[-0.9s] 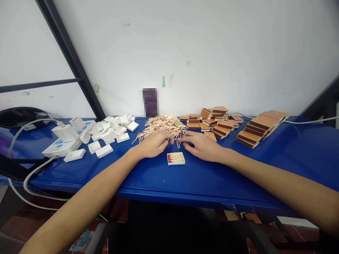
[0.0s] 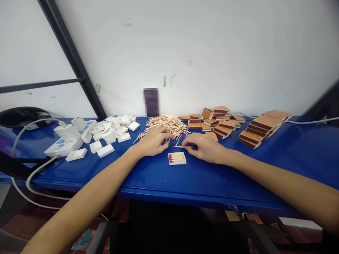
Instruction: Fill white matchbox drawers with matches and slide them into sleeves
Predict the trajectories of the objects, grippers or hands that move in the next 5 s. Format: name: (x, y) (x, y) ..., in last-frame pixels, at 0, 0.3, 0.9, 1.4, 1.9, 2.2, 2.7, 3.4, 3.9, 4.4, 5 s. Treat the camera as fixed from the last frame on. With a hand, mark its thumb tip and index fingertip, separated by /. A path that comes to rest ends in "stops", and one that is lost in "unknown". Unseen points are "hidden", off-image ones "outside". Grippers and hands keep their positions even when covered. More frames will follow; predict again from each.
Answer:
small bunch of red-tipped matches: (180, 147) (179, 147) (179, 146) (179, 146) (182, 146) (180, 145) (177, 148) (179, 147) (179, 145) (180, 145) (177, 157)
left hand: (168, 142)/(172, 141) (170, 143)/(178, 144) (173, 144)/(176, 145) (173, 145)/(173, 146) (180, 146)/(176, 146) (175, 145)/(173, 146) (175, 143)/(175, 147) (178, 147)/(176, 147) (177, 146)/(174, 147) (178, 147)/(174, 148) (176, 157)/(173, 152)
right hand: (187, 147)/(183, 148) (186, 147)/(182, 148) (187, 145)/(176, 143) (187, 144)/(181, 147) (187, 145)/(182, 145) (189, 145)/(187, 149) (181, 148)/(178, 150) (182, 146)/(179, 146) (181, 146)/(177, 146) (182, 146)/(179, 147) (180, 157)/(176, 158)

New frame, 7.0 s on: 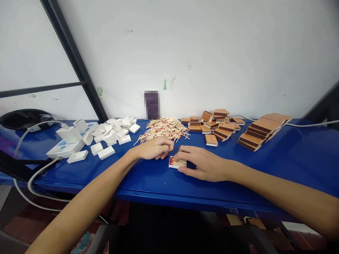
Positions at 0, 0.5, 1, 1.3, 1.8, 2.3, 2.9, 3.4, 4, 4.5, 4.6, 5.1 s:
white matchbox drawer: (177, 163) (178, 164) (174, 156) (174, 156) (174, 154) (174, 157) (174, 156) (175, 154) (175, 154) hidden hidden hidden
brown matchbox sleeve: (211, 140) (201, 147) (191, 154) (190, 156) (189, 155) (190, 157) (186, 158) (189, 156) (187, 156) (186, 156) (190, 154) (249, 134)
small bunch of red-tipped matches: (177, 162) (178, 163) (174, 155) (175, 154) (174, 154) (174, 155) (173, 154) (175, 153) (175, 153) hidden hidden hidden
left hand: (167, 152)/(165, 153) (174, 157)/(175, 153) (175, 163)/(173, 154) (175, 161)/(174, 154) (174, 161)/(174, 154) (173, 162)/(174, 156) (176, 157)/(175, 154) (174, 161)/(176, 154) (178, 162)/(178, 154) (179, 162)/(185, 144) (177, 157)/(183, 144) (179, 161)/(179, 161)
right hand: (180, 168)/(174, 165) (199, 140)/(202, 133) (195, 161)/(194, 156) (195, 164)/(193, 159) (195, 163)/(192, 157) (195, 165)/(190, 158) (193, 166)/(187, 160) (195, 162)/(190, 157) (186, 162)/(183, 155) (186, 162)/(178, 158) (189, 158)/(182, 153) (245, 135)/(252, 137)

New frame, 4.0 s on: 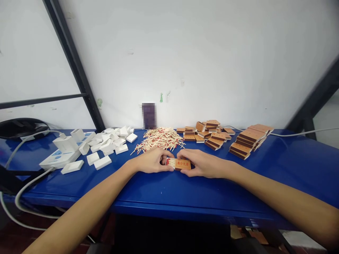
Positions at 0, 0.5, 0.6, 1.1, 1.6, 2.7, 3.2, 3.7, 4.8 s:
brown matchbox sleeve: (183, 164) (182, 165) (186, 162) (238, 144) hidden (241, 145) stops
white matchbox drawer: (121, 149) (121, 149) (121, 149) (121, 149) (122, 146) (167, 172) (180, 179) stops
brown matchbox sleeve: (214, 143) (214, 143) (214, 143) (214, 143) (213, 142) (192, 152) hidden hidden (195, 154)
left hand: (174, 171)/(175, 164) (175, 171)/(181, 153) (174, 166)/(179, 153) (175, 170)/(175, 170) (131, 142)/(129, 143) (166, 170)/(168, 168) (169, 156)/(172, 155) (150, 143)/(152, 146) (149, 144)/(153, 146)
right hand: (182, 171)/(179, 164) (182, 171)/(175, 167) (185, 167)/(178, 162) (236, 144)/(242, 146) (214, 144)/(214, 141) (197, 159)/(190, 157) (194, 152)/(187, 150) (182, 150)/(182, 151) (180, 195)/(170, 175)

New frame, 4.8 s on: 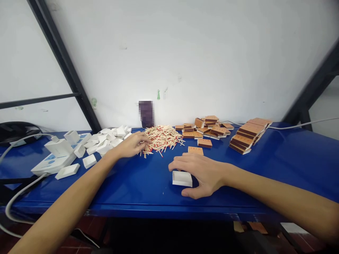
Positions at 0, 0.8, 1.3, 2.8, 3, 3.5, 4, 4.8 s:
white matchbox drawer: (182, 179) (180, 177) (175, 175) stops
small bunch of red-tipped matches: (147, 149) (150, 151) (157, 158) (170, 157) (170, 156) (171, 157) (171, 156) (173, 159)
left hand: (147, 144)/(152, 145) (145, 152)/(151, 153) (154, 161)/(158, 163) (164, 159)/(172, 156) (163, 158)/(170, 155) (162, 157)/(167, 155) (165, 152)/(165, 153) (171, 160)/(168, 161)
right hand: (182, 194)/(171, 175) (180, 187)/(168, 172) (176, 184)/(168, 172) (176, 157)/(174, 159) (176, 154)/(174, 156) (179, 152)/(179, 154) (177, 153)/(169, 147) (179, 154)/(174, 154)

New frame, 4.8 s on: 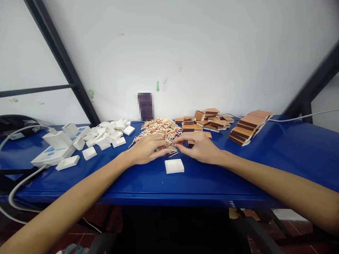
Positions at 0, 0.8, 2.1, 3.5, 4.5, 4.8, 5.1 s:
left hand: (170, 151)/(167, 153) (164, 145)/(161, 149) (165, 149)/(166, 150) (163, 152)/(162, 155) (161, 153)/(161, 155) (157, 156)/(164, 157) (159, 160)/(168, 160)
right hand: (178, 145)/(173, 146) (177, 155)/(173, 154) (173, 148)/(174, 150) (174, 168)/(176, 164) (176, 156)/(173, 158) stops

